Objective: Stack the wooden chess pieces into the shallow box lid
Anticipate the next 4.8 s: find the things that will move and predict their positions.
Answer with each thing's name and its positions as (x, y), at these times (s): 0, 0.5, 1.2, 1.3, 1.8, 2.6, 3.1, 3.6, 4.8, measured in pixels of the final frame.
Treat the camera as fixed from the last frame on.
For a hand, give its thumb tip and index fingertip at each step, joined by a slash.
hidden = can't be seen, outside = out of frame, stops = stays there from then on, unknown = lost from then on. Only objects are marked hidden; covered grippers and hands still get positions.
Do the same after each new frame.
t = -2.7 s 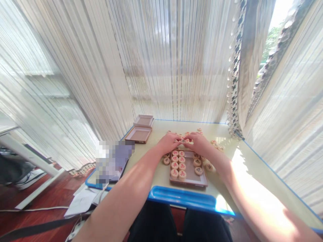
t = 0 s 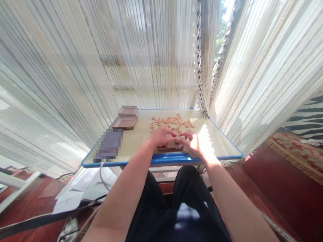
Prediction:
left hand: (179, 139)/(177, 138) (179, 140)/(176, 139) (178, 140)/(175, 140) (177, 140)/(175, 140) (174, 136)/(174, 137) (159, 121)/(161, 120) (150, 121)/(153, 119) (149, 122)/(151, 122) (151, 125)/(153, 125)

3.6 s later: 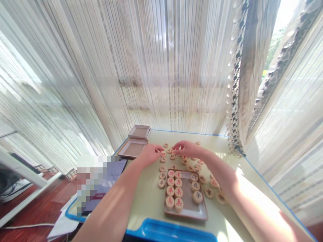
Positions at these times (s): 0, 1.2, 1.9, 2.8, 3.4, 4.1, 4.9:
round wooden chess piece: hidden (175, 152) (173, 153) (174, 153) (176, 155) (199, 180) (203, 210)
left hand: (162, 152)/(164, 151) (163, 157)/(166, 155) (167, 153)/(168, 153) (168, 156)/(171, 155) (173, 158)/(176, 155) (199, 187)/(196, 179) (203, 212)/(199, 203)
right hand: (175, 152)/(172, 150) (177, 154)/(175, 152) (177, 156)/(172, 153) (177, 161)/(174, 157) (180, 160)/(179, 156) (202, 188)/(200, 176) (208, 209)/(203, 193)

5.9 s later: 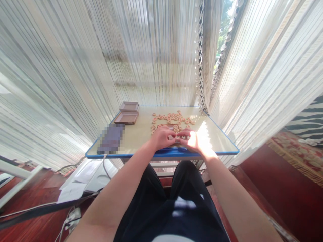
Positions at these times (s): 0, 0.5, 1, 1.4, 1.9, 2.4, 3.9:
left hand: (176, 140)/(177, 138) (177, 138)/(177, 136) (176, 138)/(176, 139) (175, 138)/(176, 139) (174, 138)/(175, 141) (175, 138)/(177, 141) (155, 108)/(157, 104)
right hand: (178, 140)/(177, 136) (179, 138)/(178, 134) (179, 139)/(178, 138) (179, 138)/(177, 137) (180, 139)/(177, 139) (179, 138)/(177, 139) (166, 112)/(163, 111)

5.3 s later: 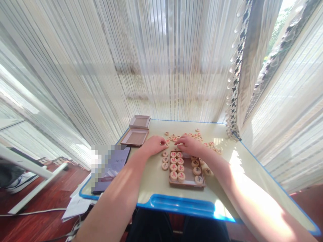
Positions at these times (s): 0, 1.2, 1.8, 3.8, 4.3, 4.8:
round wooden chess piece: hidden (172, 140) (172, 140) (202, 173) (201, 176) (200, 178)
left hand: (168, 147)/(165, 146) (172, 143)/(172, 141) (172, 143)/(172, 141) (200, 180)/(198, 172) (202, 183)/(199, 174) (201, 183)/(199, 175)
right hand: (178, 146)/(175, 146) (174, 144)/(173, 140) (175, 143)/(173, 140) (205, 178)/(200, 167) (204, 181)/(202, 173) unknown

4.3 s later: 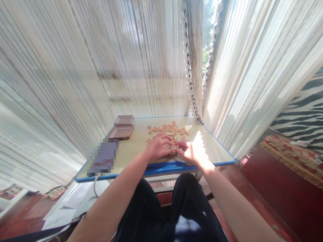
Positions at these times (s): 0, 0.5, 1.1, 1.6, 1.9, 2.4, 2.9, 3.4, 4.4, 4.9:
left hand: (174, 151)/(173, 147) (174, 152)/(173, 148) (174, 151)/(174, 151) (174, 150)/(174, 153) (174, 150)/(173, 152) (163, 140)/(166, 142) (156, 122)/(157, 123) (150, 127)/(152, 127) (153, 128)/(154, 128) (153, 128)/(154, 129)

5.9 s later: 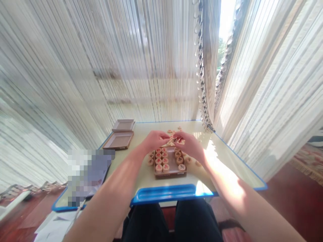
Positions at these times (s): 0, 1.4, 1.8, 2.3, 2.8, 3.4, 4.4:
round wooden chess piece: (173, 138) (172, 140) (170, 148) stops
left hand: (170, 140)/(171, 139) (172, 144)/(170, 142) (164, 144)/(168, 144) (164, 146)/(168, 147) stops
right hand: (175, 143)/(173, 138) (174, 144)/(173, 140) (171, 151)/(171, 148) (171, 154)/(170, 151) stops

